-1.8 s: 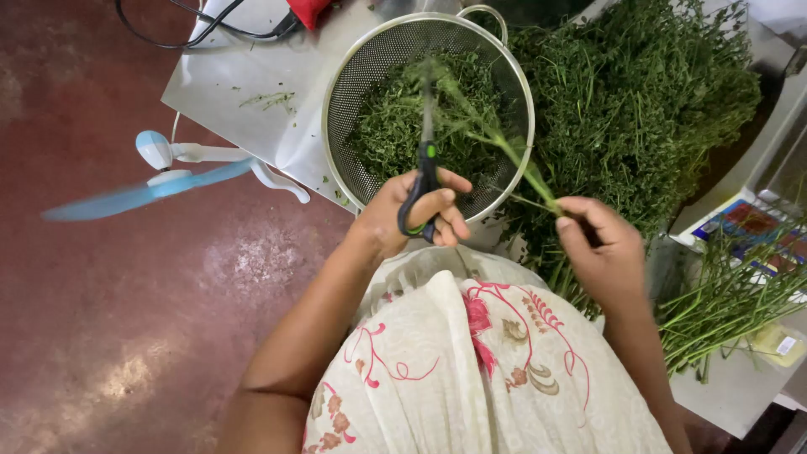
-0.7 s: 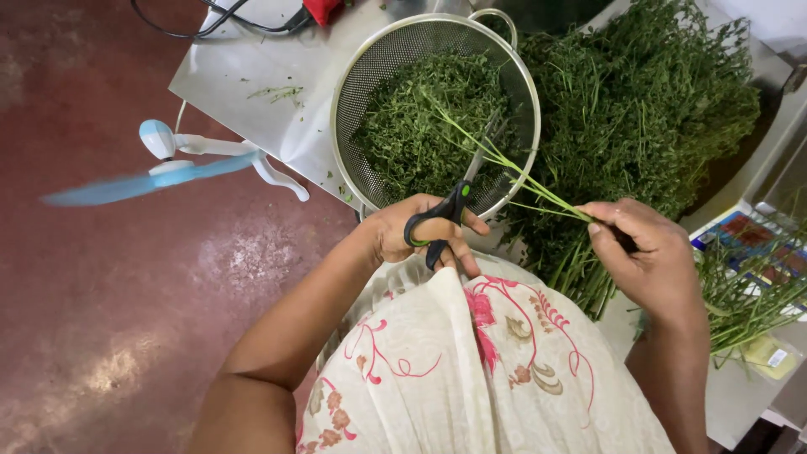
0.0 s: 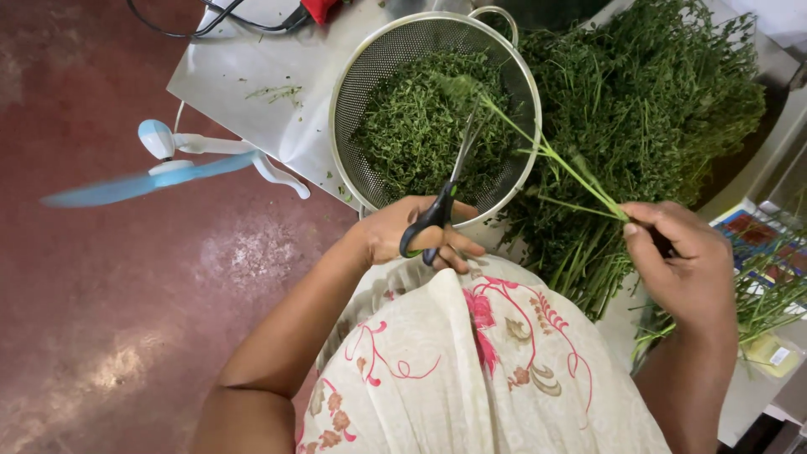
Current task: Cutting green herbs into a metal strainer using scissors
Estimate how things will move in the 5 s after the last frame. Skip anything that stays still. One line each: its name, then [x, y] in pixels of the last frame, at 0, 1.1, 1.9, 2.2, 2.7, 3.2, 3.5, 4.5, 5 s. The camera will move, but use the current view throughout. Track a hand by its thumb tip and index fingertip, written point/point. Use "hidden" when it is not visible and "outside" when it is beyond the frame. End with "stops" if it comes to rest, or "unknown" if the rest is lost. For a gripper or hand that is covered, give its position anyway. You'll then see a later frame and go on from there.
black and green scissors: [449, 190] [436, 184] [429, 178] [428, 172] [433, 173] [434, 181] [443, 176] [449, 184] [419, 176]
branched green herb stalk: [557, 159] [566, 170] [573, 197] [581, 191] [539, 154] [586, 189] [592, 192] [590, 193] [585, 180]
left hand: [452, 243]/[473, 216] [437, 231]/[446, 192] [411, 218]/[406, 205] [405, 214]/[403, 208] [423, 211]/[421, 214] [432, 237]/[415, 216] [436, 232]/[422, 208] [444, 235]/[465, 225] [430, 231]/[453, 215]
right hand: [631, 224]/[623, 209] [635, 231]/[623, 215] [650, 221]/[627, 204] [653, 208]/[633, 197] [570, 154]/[556, 137] [484, 138]/[480, 133] [496, 136]/[489, 129] [489, 138]/[484, 135] [546, 127]/[526, 125]

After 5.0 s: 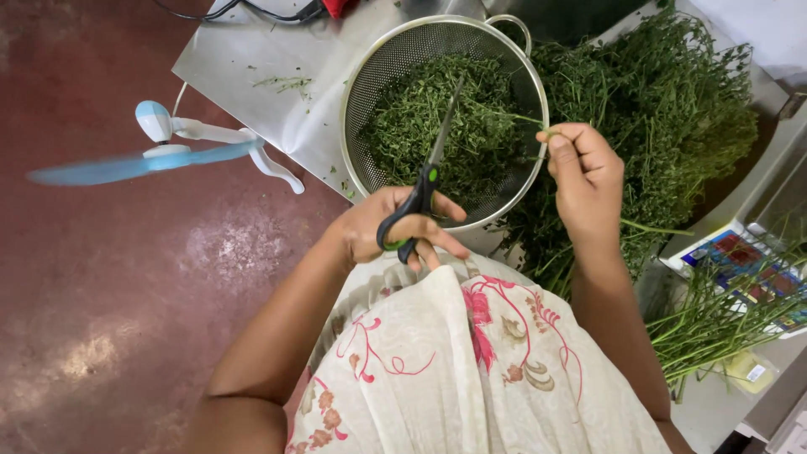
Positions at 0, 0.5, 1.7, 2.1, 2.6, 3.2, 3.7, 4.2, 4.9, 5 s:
black and green scissors: [430, 174] [479, 182] [475, 130] [482, 127] [456, 121] [436, 122] [459, 130] [447, 139] [469, 155] [482, 167]
branched green herb stalk: [593, 189] [588, 204] [597, 238] [758, 278] [764, 292] hidden hidden hidden hidden hidden
left hand: [438, 229]/[461, 215] [480, 234]/[508, 223] [486, 176]/[493, 165] [497, 177]/[500, 159] [477, 169]/[482, 157] [460, 170]/[467, 148] [482, 180]/[486, 157] [470, 187]/[475, 164] [470, 200]/[476, 163] [482, 210]/[486, 177]
right hand: [558, 134]/[539, 131] [528, 160]/[511, 153] [625, 245]/[633, 242] [751, 294]/[761, 298] [727, 285]/[757, 287] [687, 237]/[700, 236] [603, 251]/[644, 215] [604, 226]/[613, 227] [617, 238]/[621, 229] [630, 240]/[624, 227]

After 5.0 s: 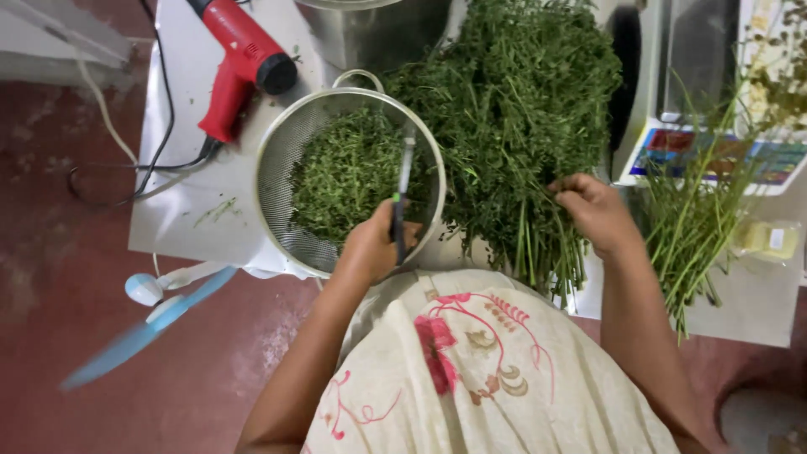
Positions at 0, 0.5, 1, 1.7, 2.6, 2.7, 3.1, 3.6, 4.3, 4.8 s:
black and green scissors: [398, 199] [454, 211] [521, 210] [470, 178] [389, 224] [386, 225] [370, 222] [389, 213] [376, 209] [398, 213]
bushy green herb stalk: [555, 158] [605, 117] [569, 145] [592, 161] hidden hidden hidden hidden hidden hidden
small thin herb sprig: hidden hidden hidden [529, 209] [462, 239] [458, 240] [455, 235] [433, 214] [433, 211] [437, 199]
left hand: [418, 235]/[408, 205] [466, 246]/[464, 223] [543, 251]/[533, 209] [514, 214]/[497, 181] [445, 247]/[427, 214] [442, 249]/[425, 220] [423, 240]/[410, 213] [434, 235]/[412, 206] [411, 239]/[393, 206] [431, 238]/[395, 210]
right hand: [563, 191]/[554, 181] [585, 197]/[595, 195] [549, 195]/[557, 169] [585, 188]/[582, 181] [475, 229]/[452, 212] [467, 232]/[445, 213] [458, 219]/[453, 216] [452, 199]/[439, 194] [470, 207]/[470, 207] [477, 204]/[474, 202]

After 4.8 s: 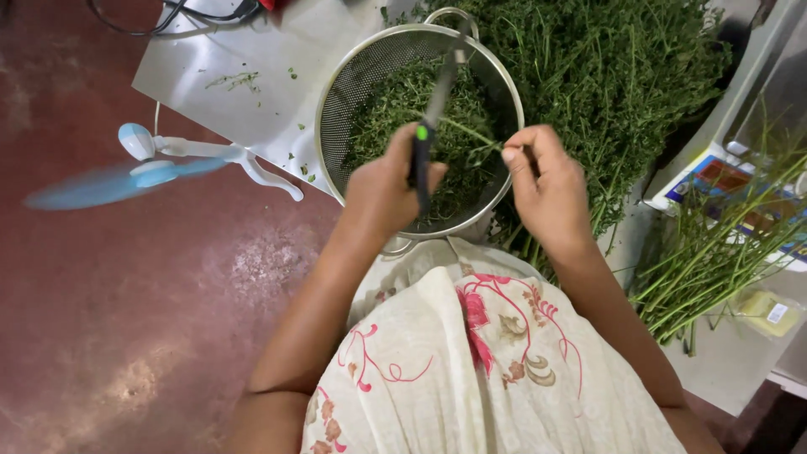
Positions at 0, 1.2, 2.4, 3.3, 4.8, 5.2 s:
black and green scissors: [424, 132] [446, 205] [438, 198] [450, 183] [434, 199] [447, 165]
small thin herb sprig: [469, 131] [442, 106] [441, 127] [441, 133] [486, 109] [492, 142]
left hand: [447, 171]/[422, 128] [443, 239]/[496, 244] [429, 249]/[485, 227] [451, 229]/[485, 216] [434, 246]/[477, 218] [456, 214]/[488, 189]
right hand: [509, 151]/[507, 148] [482, 127]/[474, 122] [479, 143]/[479, 133] [479, 140]/[478, 136] [535, 133]/[535, 129] [533, 161]/[533, 157]

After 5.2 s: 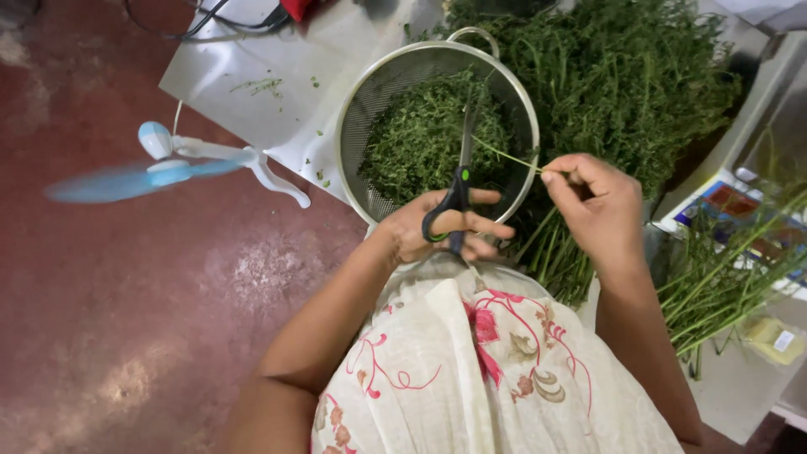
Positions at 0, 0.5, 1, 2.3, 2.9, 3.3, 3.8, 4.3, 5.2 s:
black and green scissors: [463, 175] [422, 181] [436, 157] [469, 214] [616, 140] [594, 134] [439, 214] [451, 210] [438, 184]
small thin herb sprig: [507, 155] [775, 261] hidden hidden hidden hidden hidden hidden hidden
long leafy herb stalk: hidden hidden hidden outside outside outside [619, 28] [527, 54] [505, 75]
left hand: [470, 222]/[501, 200] [440, 216]/[452, 198] [438, 184]/[459, 179] [480, 256]/[490, 206] [592, 141]/[581, 152] [546, 149]/[584, 117] [445, 274]/[481, 224] [450, 263]/[510, 239] [457, 231]/[482, 209]
right hand: [546, 175]/[546, 171] [747, 272]/[749, 272] [661, 250]/[670, 251] [791, 355]/outside outside [759, 224]/[799, 220] [573, 135]/[593, 109] [510, 153]/[521, 137] [509, 166]/[513, 148]

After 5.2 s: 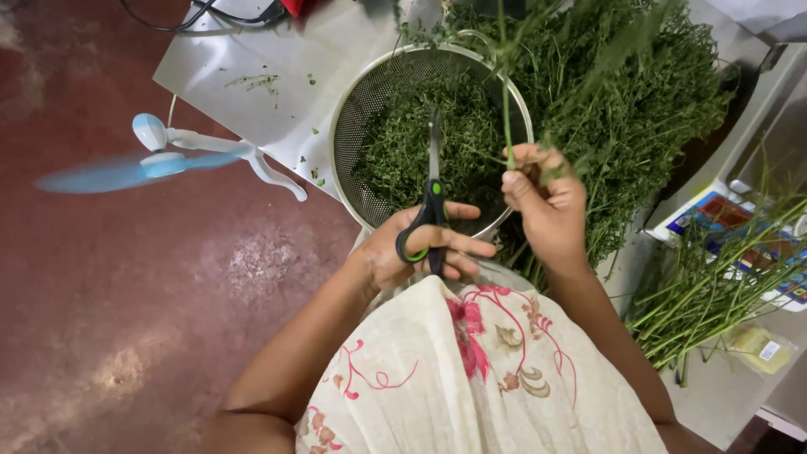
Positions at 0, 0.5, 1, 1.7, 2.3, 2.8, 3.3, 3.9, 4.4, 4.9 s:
black and green scissors: [435, 190] [439, 212] [434, 216] [431, 223] [435, 202] [446, 217] [460, 185] [477, 211] [416, 233] [368, 180]
long leafy herb stalk: [506, 82] [467, 98] [433, 118] [446, 108] [392, 136] [389, 147] [372, 162] [414, 122] [424, 130] [467, 120]
left hand: [453, 239]/[478, 215] [427, 260]/[457, 223] [414, 258]/[430, 249] [420, 275]/[426, 208] [408, 240]/[418, 195] [439, 269]/[445, 242] [470, 221]/[515, 201] [467, 258]/[525, 235] [449, 308]/[473, 240] [418, 228]/[413, 165]
right hand: [507, 174]/[511, 156] [519, 168]/[528, 147] [513, 181]/[520, 171] [501, 180]/[509, 166] [479, 204]/[478, 193] [468, 203]/[465, 194] [497, 198]/[507, 195] [474, 203]/[478, 156] [478, 198]/[473, 174] [509, 206]/[509, 167]

